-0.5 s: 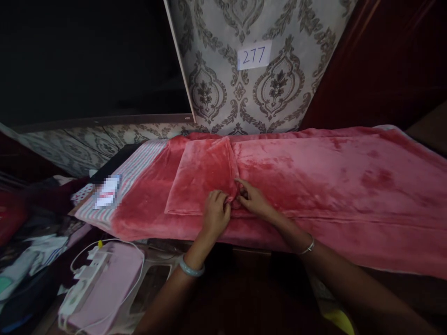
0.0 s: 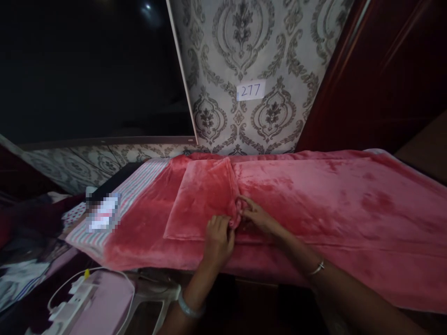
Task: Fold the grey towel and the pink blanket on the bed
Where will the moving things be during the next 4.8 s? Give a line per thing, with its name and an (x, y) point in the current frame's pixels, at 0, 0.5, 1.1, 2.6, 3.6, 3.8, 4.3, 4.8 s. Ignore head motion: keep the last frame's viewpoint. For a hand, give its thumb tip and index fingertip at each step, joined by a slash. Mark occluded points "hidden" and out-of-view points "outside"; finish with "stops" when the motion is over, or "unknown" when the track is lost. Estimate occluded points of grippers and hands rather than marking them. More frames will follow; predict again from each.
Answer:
pink fleece blanket: (300, 200) (291, 196) (294, 196) (290, 199) (291, 198) (289, 200) (286, 198) (285, 197)
left hand: (227, 228)/(233, 222) (227, 228)/(235, 222) (233, 231)/(242, 220) (214, 171)/(210, 164) (213, 172)/(207, 165) (212, 172)/(207, 166) (229, 170)/(229, 164) (211, 170)/(209, 165)
right hand: (237, 212)/(235, 196) (224, 164)/(225, 157) (236, 166)/(239, 158) (226, 172)/(230, 165) (227, 165)/(228, 158) (230, 169)/(232, 164) stops

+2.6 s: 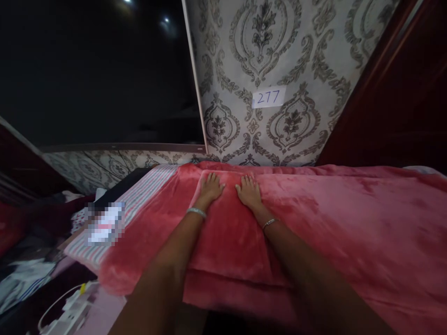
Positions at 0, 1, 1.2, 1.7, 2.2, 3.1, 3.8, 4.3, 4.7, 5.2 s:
pink fleece blanket: (314, 223) (315, 223) (313, 224) (309, 222) (307, 219) (336, 229) (338, 229) (333, 228) (341, 234) (339, 232)
left hand: (224, 183)/(220, 175) (223, 183)/(217, 175) (222, 183)/(217, 176) (241, 183)/(241, 176) (220, 181)/(218, 174) (228, 211)/(226, 198) (233, 218)/(229, 201) (205, 216)/(200, 202) (238, 247)/(239, 227) (209, 240)/(204, 223)
right hand: (237, 185)/(241, 177) (239, 177)/(240, 169) (242, 181)/(244, 175) (243, 183)/(243, 175) (242, 184)/(244, 176) (255, 207)/(255, 201) (241, 213)/(243, 198) (241, 214)/(244, 200) (242, 250)/(246, 225) (241, 247)/(244, 222)

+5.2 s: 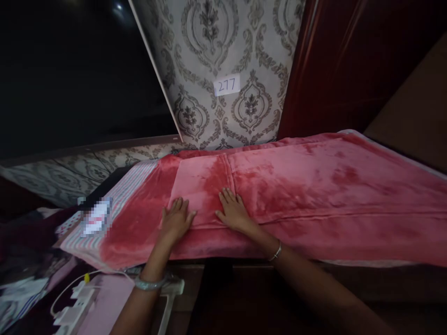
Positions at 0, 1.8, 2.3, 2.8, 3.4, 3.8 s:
pink fleece blanket: (283, 183) (274, 186) stops
left hand: (191, 211)/(187, 201) (209, 175)/(206, 167) (201, 165)/(198, 160) (201, 166)/(196, 160) (199, 165)/(196, 161) (198, 176)/(193, 169)
right hand: (217, 211)/(219, 193) (220, 170)/(221, 164) (221, 158)/(225, 151) (225, 161)/(226, 156) (212, 167)/(220, 161) (212, 167)/(220, 161)

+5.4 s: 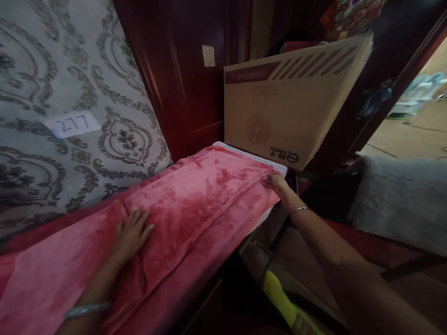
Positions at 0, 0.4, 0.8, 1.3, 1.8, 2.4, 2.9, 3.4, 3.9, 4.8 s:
pink fleece blanket: hidden hidden hidden (144, 242) (144, 244) (144, 239) (145, 241) (146, 240) (148, 241) (153, 245)
left hand: (150, 224)/(149, 212) (155, 232)/(155, 216) (154, 226)/(152, 212) (151, 201)/(158, 199) (163, 192)/(170, 192) (166, 186)/(160, 178) (161, 191)/(156, 184) (161, 194)/(157, 188) (162, 190)/(156, 188) (156, 181)/(152, 179)

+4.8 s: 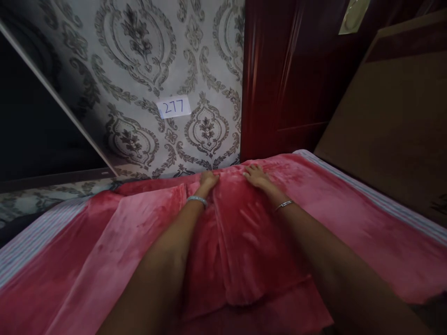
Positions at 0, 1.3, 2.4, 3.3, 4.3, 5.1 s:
pink fleece blanket: (199, 237) (199, 234) (199, 236) (198, 237) (198, 234) (199, 228)
left hand: (220, 173)/(216, 169) (220, 184)/(212, 170) (240, 187)/(232, 172) (236, 204)/(226, 196) (236, 189)/(221, 179) (251, 244)/(243, 214)
right hand: (244, 172)/(243, 169) (231, 260)/(224, 229) (260, 190)/(251, 180) (251, 190)/(248, 184) (250, 178)/(249, 172) (264, 217)/(261, 202)

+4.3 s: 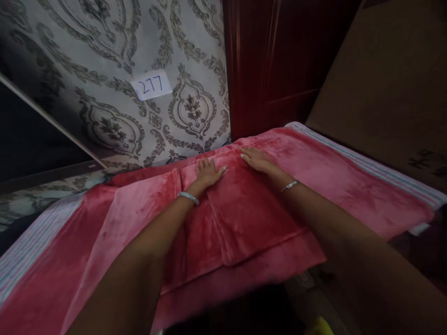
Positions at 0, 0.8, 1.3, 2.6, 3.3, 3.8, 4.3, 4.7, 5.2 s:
pink fleece blanket: (196, 214) (195, 209) (194, 215) (196, 218) (193, 220) (192, 218) (194, 224) (194, 222) (194, 220)
left hand: (227, 169)/(213, 162) (244, 216)/(235, 191) (245, 239)/(241, 212) (233, 247)/(231, 237) (225, 220)/(231, 216) (221, 223)/(229, 217) (220, 226)/(236, 224) (222, 227)/(233, 229) (229, 230)/(232, 227)
right hand: (241, 157)/(239, 151) (255, 192)/(252, 178) (248, 214)/(245, 197) (267, 237)/(256, 227) (272, 225)/(263, 213) (279, 216)/(272, 213) (257, 257)/(249, 250) (250, 241)/(245, 241) (248, 229)/(242, 228)

